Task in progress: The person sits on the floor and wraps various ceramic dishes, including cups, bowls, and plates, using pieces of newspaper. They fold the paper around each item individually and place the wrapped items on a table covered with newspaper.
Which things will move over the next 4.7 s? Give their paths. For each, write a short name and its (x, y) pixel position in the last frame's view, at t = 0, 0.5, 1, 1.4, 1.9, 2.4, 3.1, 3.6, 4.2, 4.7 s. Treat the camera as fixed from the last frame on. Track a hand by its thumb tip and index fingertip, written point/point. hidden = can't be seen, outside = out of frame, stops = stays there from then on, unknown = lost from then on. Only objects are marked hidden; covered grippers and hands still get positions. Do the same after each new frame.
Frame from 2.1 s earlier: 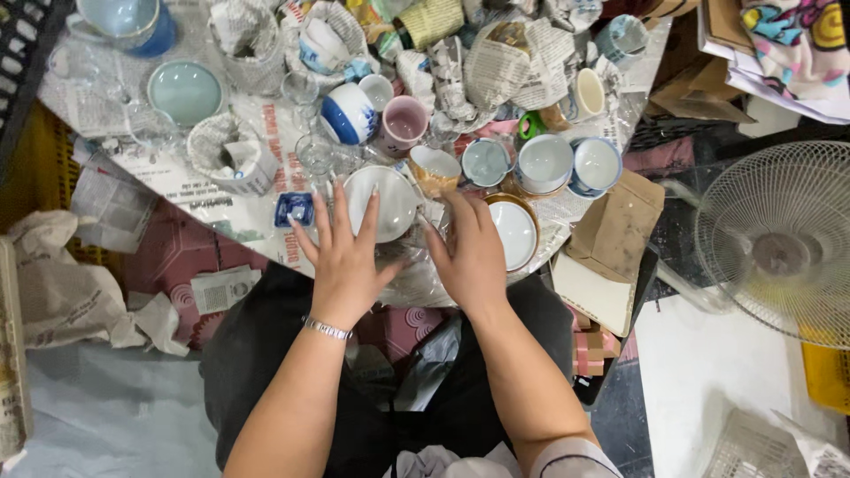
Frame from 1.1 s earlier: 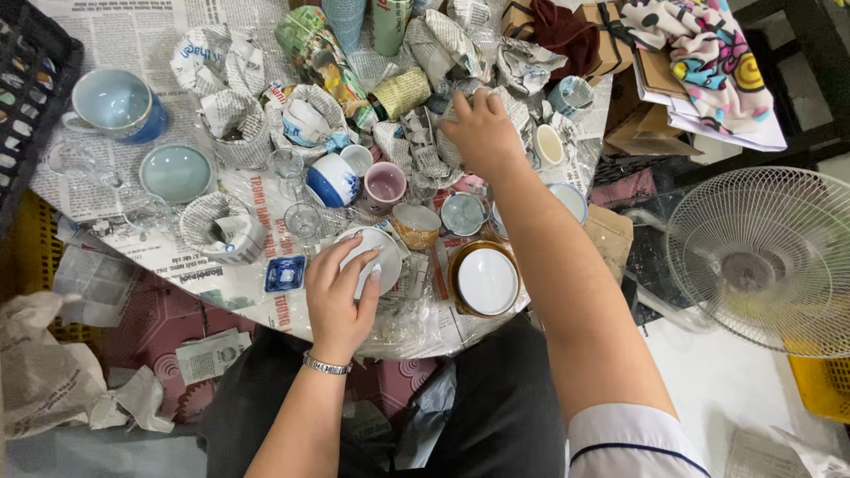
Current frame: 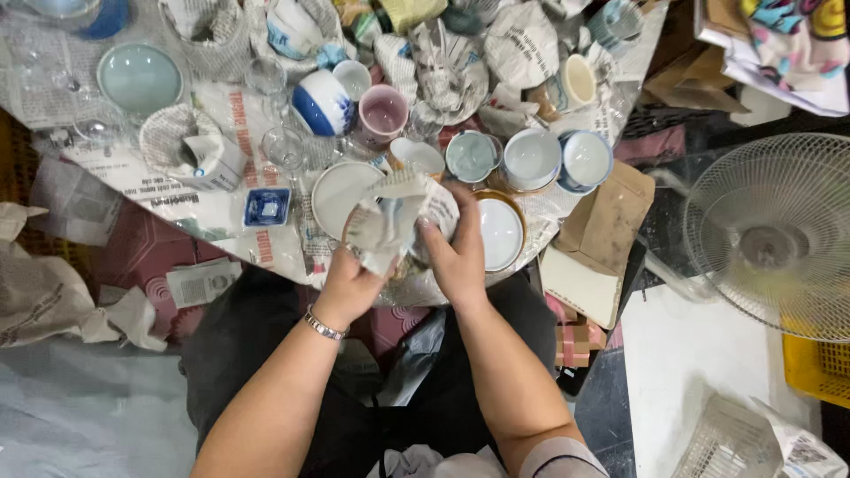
newspaper sheet with light blue panel and red headline: (396, 219) (393, 227) (417, 201) (384, 236) (329, 170) (329, 153) (320, 148) (448, 253) (473, 458) (496, 470)
small white dish with red painted figure: hidden hidden (409, 215) (414, 225) (487, 205) (638, 172) (587, 151) (613, 204) hidden hidden
left hand: (400, 255)/(398, 228) (379, 259)/(368, 203) (363, 233)/(365, 208) (345, 240)/(349, 258) (245, 225)/(273, 199) (246, 217)/(277, 189) (244, 220)/(273, 194) (388, 314)/(407, 301) outside outside
right hand: (424, 231)/(449, 189) (429, 236)/(428, 184) (489, 209)/(518, 193) (407, 230)/(419, 216) (500, 187)/(490, 174) (643, 193)/(661, 181) (616, 165)/(624, 163) (458, 425)/(524, 362) outside (555, 444)/(550, 436)

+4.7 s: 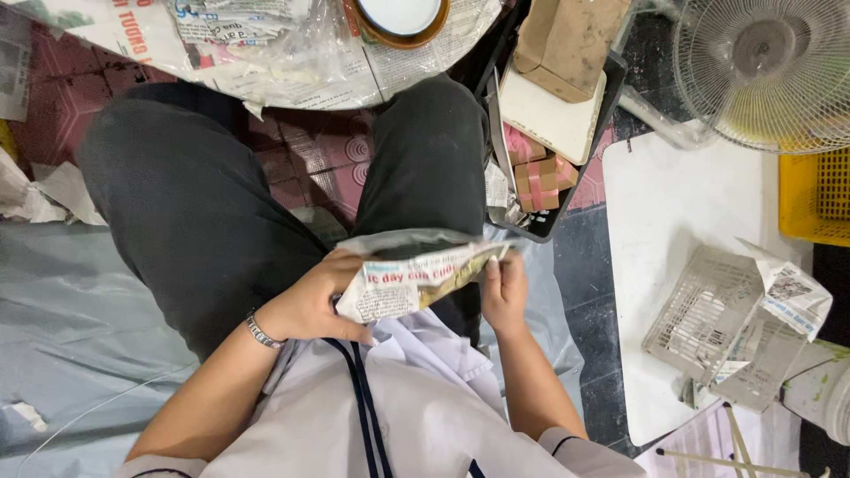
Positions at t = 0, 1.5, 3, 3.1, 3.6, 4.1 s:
newspaper sheet with light blue panel and red headline: (418, 272) (415, 239) (424, 242) (425, 245) (413, 221) (413, 220)
left hand: (370, 332)/(387, 278) (415, 281)/(398, 210) (395, 278)/(440, 275) (390, 285)/(440, 278) (391, 237)/(398, 231) (386, 231)/(355, 195)
right hand: (492, 259)/(489, 254) (466, 251)/(472, 245) (487, 292)/(478, 265) (479, 288)/(462, 272) (450, 244)/(461, 242) (439, 213)/(461, 170)

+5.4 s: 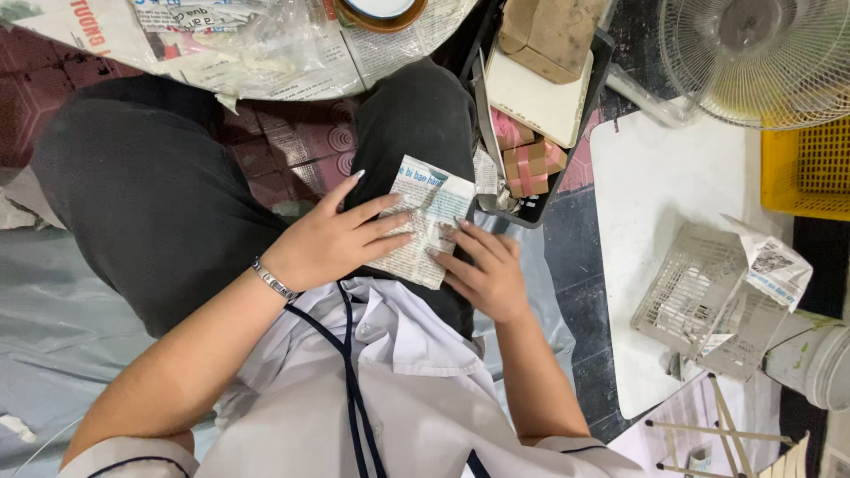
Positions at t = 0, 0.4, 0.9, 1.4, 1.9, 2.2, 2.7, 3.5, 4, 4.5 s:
newspaper sheet with light blue panel and red headline: (425, 222) (422, 224) (408, 215) (322, 142) (255, 59) (274, 7) outside outside outside outside
small brown bowl with white interior: (381, 7) (381, 7) (381, 7) (381, 7) (383, 4) (389, 9) (409, 15) (424, 14) (402, 12) outside
left hand: (378, 250)/(410, 235) (399, 255)/(398, 245) (397, 221)/(369, 203) (299, 140)/(299, 125) (241, 67)/(218, 56) (273, 18)/outside outside (332, 21)/outside (344, 78)/(320, 24) (329, 332)/(315, 276)
right hand: (445, 267)/(436, 253) (451, 244)/(451, 238) (425, 202)/(458, 195) (374, 134)/(392, 103) outside outside outside/(423, 3) outside/(439, 2) outside (423, 11)/outside

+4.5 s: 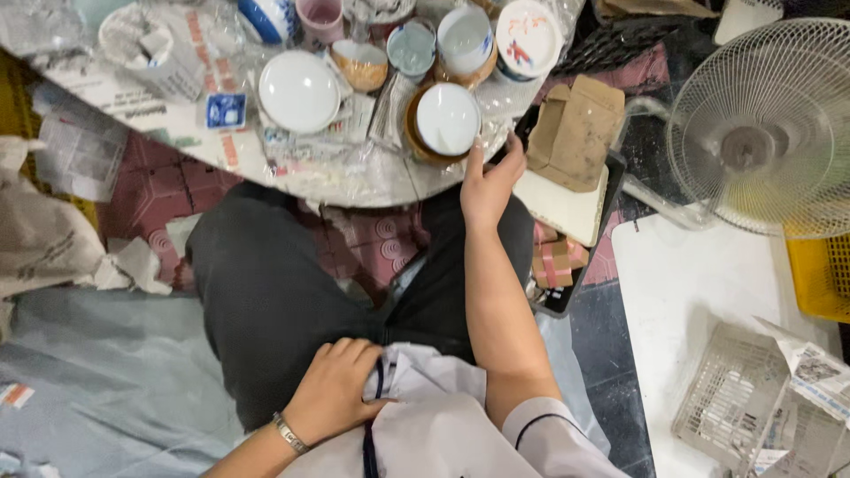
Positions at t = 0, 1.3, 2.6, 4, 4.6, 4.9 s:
newspaper sheet with blue headline: hidden hidden outside (370, 82) (360, 105) (355, 84)
left hand: (395, 405)/(383, 352) (382, 437)/(351, 432) (371, 283)/(374, 259) (357, 144)/(343, 90) (345, 145)/(367, 139) (361, 164)/(360, 115)
right hand: (476, 144)/(512, 132) (412, 433)/(411, 392) (424, 158)/(427, 136) (399, 120)/(428, 68) (367, 141)/(352, 114) (400, 129)/(395, 73)

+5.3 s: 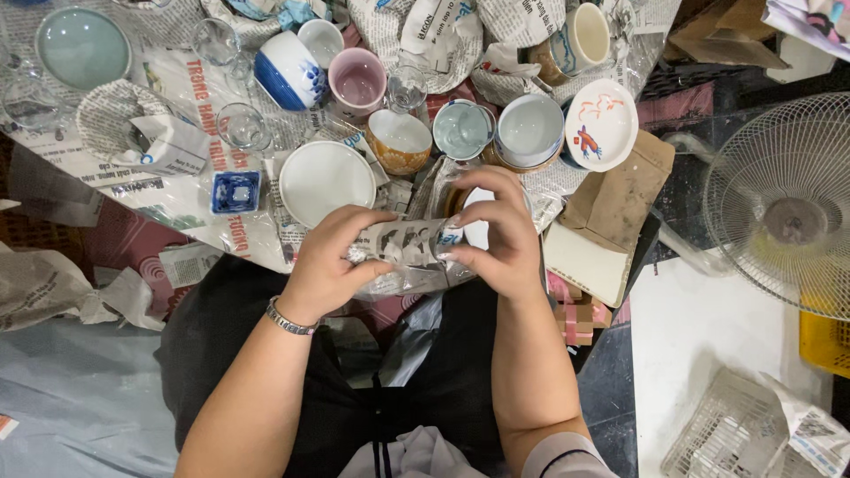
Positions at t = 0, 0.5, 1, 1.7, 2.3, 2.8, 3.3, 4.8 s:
newspaper sheet with blue headline: (409, 244) (412, 250) (429, 244) (428, 255) (491, 266) (416, 281) (433, 313) (458, 399)
clear drinking glass: hidden hidden hidden (397, 238) (366, 265) (405, 295) (403, 307) (400, 95)
left hand: (394, 268)/(389, 217) (393, 277)/(390, 226) (403, 271)/(385, 226) (392, 267)/(408, 225) (400, 272)/(406, 229) (423, 291)/(413, 254) (419, 304)/(408, 275) (430, 338)/(419, 319)
right hand: (446, 256)/(462, 222) (472, 245)/(474, 233) (444, 277)/(436, 175) (476, 234)/(468, 227) (550, 237)/(584, 217) (408, 313)/(422, 272) (455, 299)/(459, 287) (443, 81)/(452, 74)

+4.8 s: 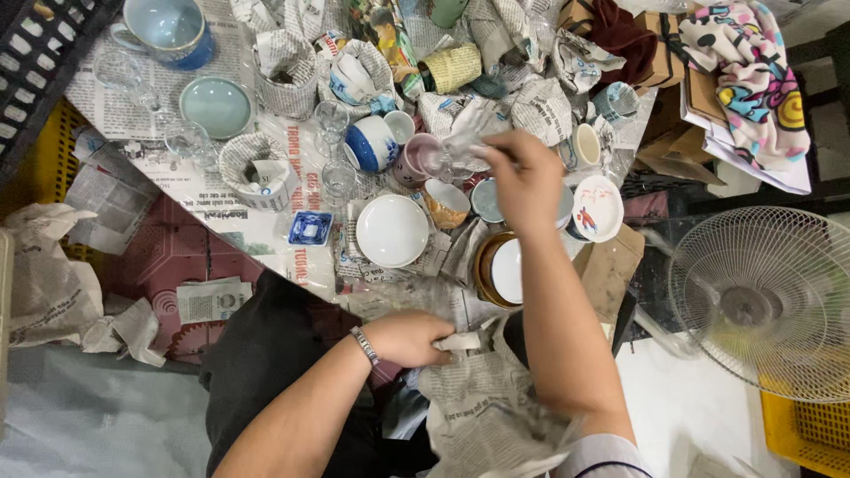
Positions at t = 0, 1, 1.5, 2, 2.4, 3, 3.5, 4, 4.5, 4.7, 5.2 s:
newspaper sheet with blue headline: (485, 412) (441, 413) (440, 409) (442, 394) (442, 386) (453, 431) (485, 476) (483, 457) (498, 439) (488, 431) (484, 429)
clear drinking glass: (449, 155) (459, 105) (431, 97) (454, 44) (429, 33) hidden hidden hidden hidden hidden hidden
left hand: (452, 364)/(440, 348) (453, 373)/(443, 358) (456, 374)/(445, 360) (454, 366)/(442, 354) (454, 355)/(443, 348) (458, 345)/(458, 334) (482, 390)/(489, 362) outside/(497, 441) outside/(466, 455) (446, 438)/(445, 431) (444, 431)/(437, 398)
right hand: (482, 148)/(489, 143) (467, 101)/(472, 97) (450, 78)/(456, 77) (482, 36)/(487, 43) (437, 40)/(449, 41) (516, 402)/(491, 393) outside outside (527, 442)/(527, 430) (527, 430)/(524, 419) (525, 411)/(522, 410)

